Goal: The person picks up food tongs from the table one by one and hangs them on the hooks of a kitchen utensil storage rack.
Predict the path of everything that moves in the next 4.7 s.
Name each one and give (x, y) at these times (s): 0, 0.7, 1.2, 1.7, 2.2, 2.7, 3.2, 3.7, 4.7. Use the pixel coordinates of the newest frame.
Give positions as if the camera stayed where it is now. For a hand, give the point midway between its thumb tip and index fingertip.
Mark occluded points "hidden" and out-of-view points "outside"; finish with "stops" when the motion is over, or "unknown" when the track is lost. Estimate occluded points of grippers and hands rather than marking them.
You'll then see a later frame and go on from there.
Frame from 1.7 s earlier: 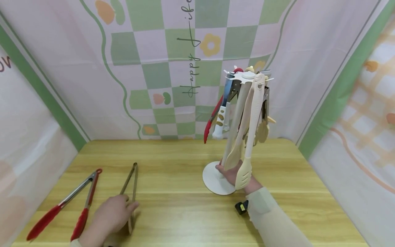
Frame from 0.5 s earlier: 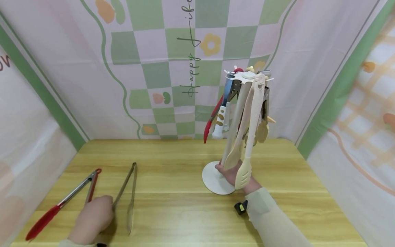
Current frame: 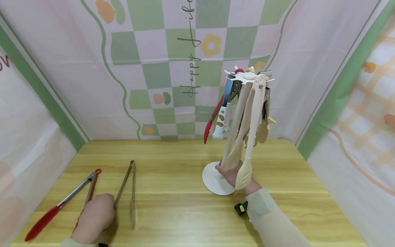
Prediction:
stainless steel tongs: (126, 193) (144, 180) (153, 161) (166, 146) (188, 132) (205, 125) (213, 122) (216, 121) (220, 120)
left hand: (119, 207) (141, 194) (151, 174) (164, 160) (185, 149) (198, 141) (205, 139) (209, 137) (214, 136)

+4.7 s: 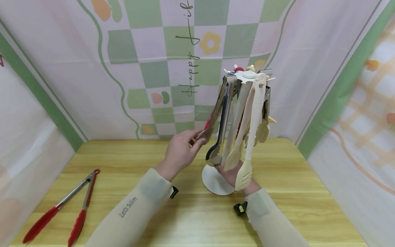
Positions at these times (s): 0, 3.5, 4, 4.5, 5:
red-tipped steel tongs: (73, 202) hidden (102, 193) stops

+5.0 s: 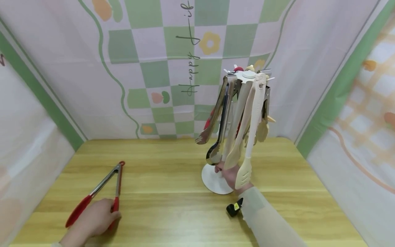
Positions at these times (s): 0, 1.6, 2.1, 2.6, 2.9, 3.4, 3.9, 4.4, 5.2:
red-tipped steel tongs: (105, 192) (106, 193) (107, 193) (112, 192) (116, 191) (121, 189) (129, 178) (141, 161) (185, 147)
left hand: (127, 214) (94, 209) (94, 210) unknown

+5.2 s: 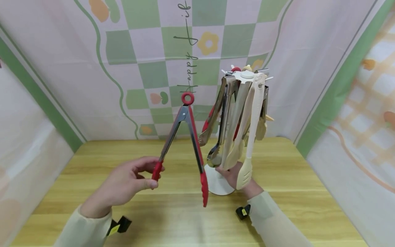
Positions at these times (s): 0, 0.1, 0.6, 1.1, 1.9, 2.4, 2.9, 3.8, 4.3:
red-tipped steel tongs: (183, 148) (189, 144) (218, 135) (227, 131) stops
left hand: (170, 171) (176, 169) (198, 162) (206, 156) (210, 154) (212, 153) (213, 155) (209, 171) (206, 173)

